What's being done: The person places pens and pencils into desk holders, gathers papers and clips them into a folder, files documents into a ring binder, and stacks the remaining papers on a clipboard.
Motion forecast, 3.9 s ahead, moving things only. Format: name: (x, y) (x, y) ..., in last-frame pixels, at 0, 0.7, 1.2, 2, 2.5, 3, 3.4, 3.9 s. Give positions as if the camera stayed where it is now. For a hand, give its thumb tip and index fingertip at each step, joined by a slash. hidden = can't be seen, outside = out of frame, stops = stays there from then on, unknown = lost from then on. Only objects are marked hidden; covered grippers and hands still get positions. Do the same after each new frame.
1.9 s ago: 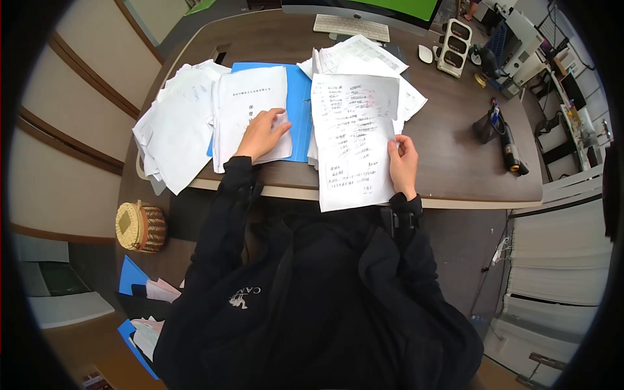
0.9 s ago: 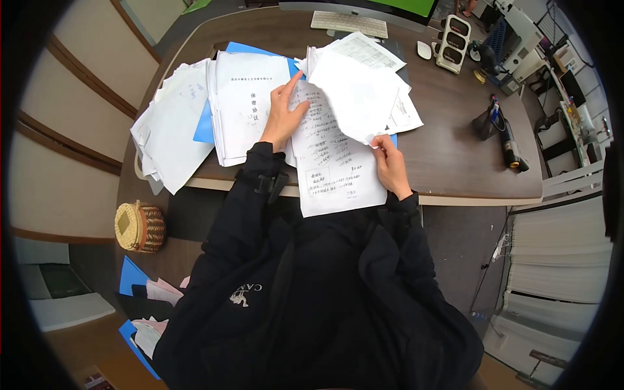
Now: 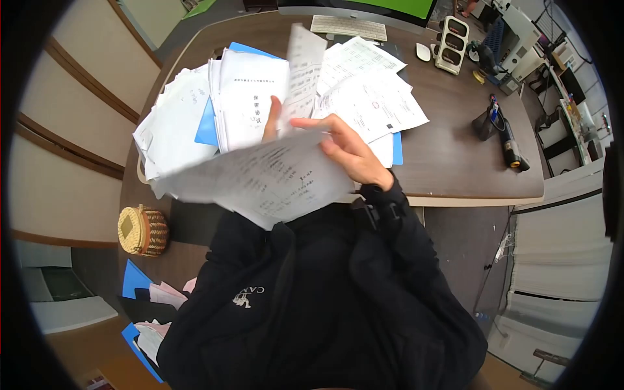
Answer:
handwritten paper sheets: (268, 175) (274, 139) (296, 139) (302, 140) (263, 148) (248, 162) (235, 139) (233, 140)
invoice sheet with red stamps: (375, 105) (375, 105) (375, 105) (375, 105) (375, 105) (375, 105) (375, 105) (362, 120)
right hand: (323, 144)/(316, 135) (334, 124)/(331, 124) (357, 123)/(351, 125) (345, 138)/(344, 126) (303, 165)/(314, 131) (292, 205)/(303, 135) (322, 166)/(331, 145) (413, 118)/(422, 116)

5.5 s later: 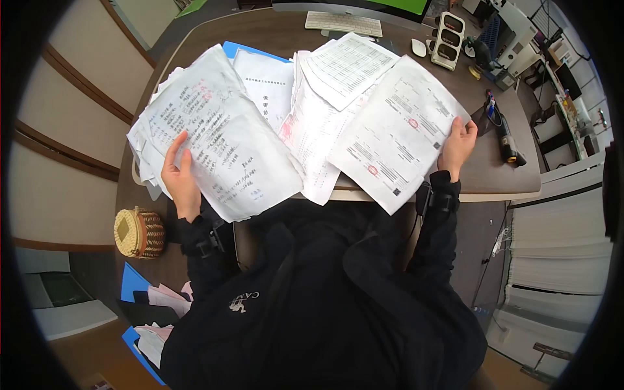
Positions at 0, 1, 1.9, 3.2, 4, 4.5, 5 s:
handwritten paper sheets: (216, 136) hidden (209, 134) (222, 136) (220, 137) (221, 137) (246, 139)
invoice sheet with red stamps: (400, 134) (387, 126) (439, 121) stops
printed table sheet: (349, 68) (349, 68) (353, 61) (339, 38) (344, 138) (344, 134) (351, 100)
thin form with red stamp: (314, 141) hidden (321, 139) (323, 141) (309, 173) (305, 165) (322, 174)
right hand: (455, 116)/(462, 116) (430, 137)/(427, 130) (360, 97)/(344, 85) (334, 82)/(337, 74) (364, 131)/(380, 115) (370, 122)/(381, 115) (390, 94)/(387, 89)

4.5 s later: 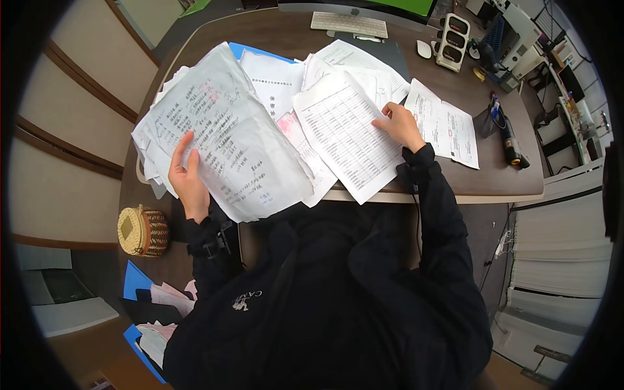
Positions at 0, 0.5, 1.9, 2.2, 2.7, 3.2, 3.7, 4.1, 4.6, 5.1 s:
handwritten paper sheets: (226, 136) (252, 139) (289, 143) (272, 150) (246, 155) (253, 150) (232, 155) (228, 155) (223, 155) (222, 155)
printed table sheet: (349, 135) (357, 102) (399, 70) (431, 81) (302, 122) (298, 83) (267, 94) (260, 92) (251, 91) (250, 89)
printed financial statement sheet: hidden hidden hidden (383, 145) (383, 142) (383, 139) (382, 136) (411, 94) (426, 102) (437, 90)
sheet with blue circle diagram: hidden hidden hidden (346, 112) (346, 112) (346, 112) (346, 112) (368, 109) (358, 119) (358, 119)
thin form with red stamp: (310, 166) (327, 175) hidden hidden (295, 175) (326, 147) (282, 152) (270, 149) (256, 147) (256, 141)
left hand: (195, 151)/(191, 134) (213, 143)/(190, 128) (250, 135)/(255, 125) (234, 145)/(234, 123) (220, 148)/(219, 131) (219, 153)/(221, 137) (204, 151)/(203, 135) unknown
right hand: (375, 123)/(386, 116) (395, 96)/(392, 91) (429, 92)/(432, 86) (457, 105)/(461, 100) (348, 145)/(347, 132) (361, 136)/(356, 134) (377, 146)/(392, 152) (433, 129)/(433, 130) (464, 137)/(466, 138) (464, 138)/(461, 135)

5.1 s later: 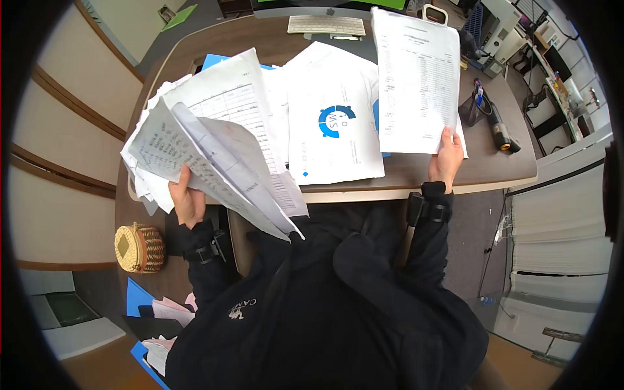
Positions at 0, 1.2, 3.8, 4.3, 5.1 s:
handwritten paper sheets: (207, 168) (228, 175) hidden (230, 178) (232, 165)
printed table sheet: (229, 99) (268, 117) hidden (261, 144) (273, 83)
printed financial statement sheet: (417, 83) (340, 97) hidden (334, 180) (335, 169)
thin form with red stamp: (239, 151) (292, 184) hidden hidden (293, 140)
left hand: (183, 167)/(180, 151) (207, 166)/(205, 147) unknown
right hand: (449, 129)/(446, 126) (381, 141)/(380, 141) (423, 44)/(429, 45) (340, 140)/(343, 134) (329, 151)/(331, 136)

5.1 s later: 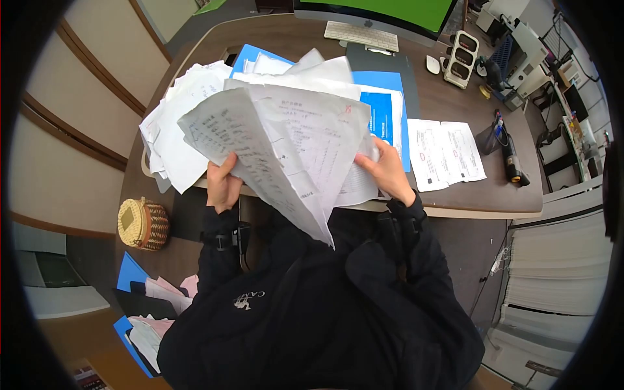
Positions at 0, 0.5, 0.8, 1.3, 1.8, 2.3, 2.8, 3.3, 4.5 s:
handwritten paper sheets: (258, 156) (262, 161) (272, 159) (292, 157) (287, 174) (282, 183) (279, 189) (279, 185) (269, 168)
printed financial statement sheet: (359, 175) (418, 90) (432, 93) (426, 92) (439, 93) (456, 121) (373, 119) (333, 150) (329, 110)
thin form with red stamp: (322, 141) (318, 123) (332, 122) (356, 138) (331, 131) (314, 133) (291, 123) hidden hidden
left hand: (231, 154)/(234, 136) (233, 155)/(233, 134) (243, 154)/(247, 139) (257, 155)/(263, 146) (254, 160)/(260, 149) (254, 164)/(261, 149) (254, 167)/(263, 146) (249, 167)/(251, 149) (248, 152)/(248, 146)
right hand: (355, 158)/(358, 144) (427, 134)/(430, 126) (438, 136)/(441, 127) (437, 136)/(439, 126) (447, 138)/(450, 130) (447, 153)/(450, 140) (383, 157)/(392, 145) (343, 192)/(346, 173) (349, 156)/(380, 117)

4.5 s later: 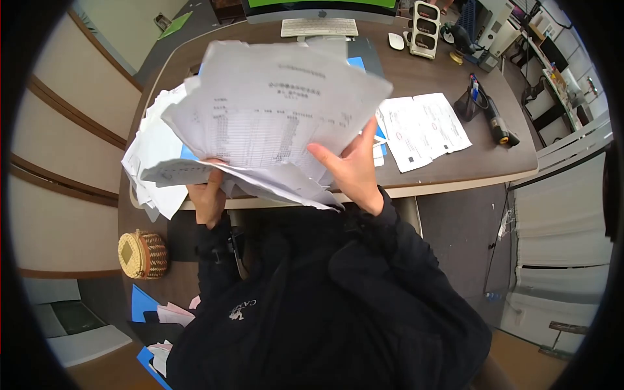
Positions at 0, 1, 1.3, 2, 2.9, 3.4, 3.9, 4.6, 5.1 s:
handwritten paper sheets: (239, 180) (206, 206) (180, 158) (208, 151) (289, 125) (269, 86) (319, 139) (320, 150) (329, 156)
invoice sheet with red stamps: (423, 130) (423, 130) (423, 130) (417, 127) (377, 76) (377, 76) hidden hidden hidden
left hand: (216, 169)/(216, 163) (176, 165)/(167, 156) (160, 173)/(157, 163) (179, 167)/(177, 159) (247, 131)/(246, 119) (200, 75)/(204, 65) (287, 130)/(282, 116) (284, 188)/(276, 166) (279, 179)/(293, 177)
right hand: (309, 154)/(337, 107) (312, 171)/(309, 143) (420, 138)/(426, 122) (406, 113)/(403, 92) (385, 65)/(381, 52) (359, 0)/outside (352, 100)/(343, 91) (345, 151)/(343, 141) (344, 157)/(344, 142)

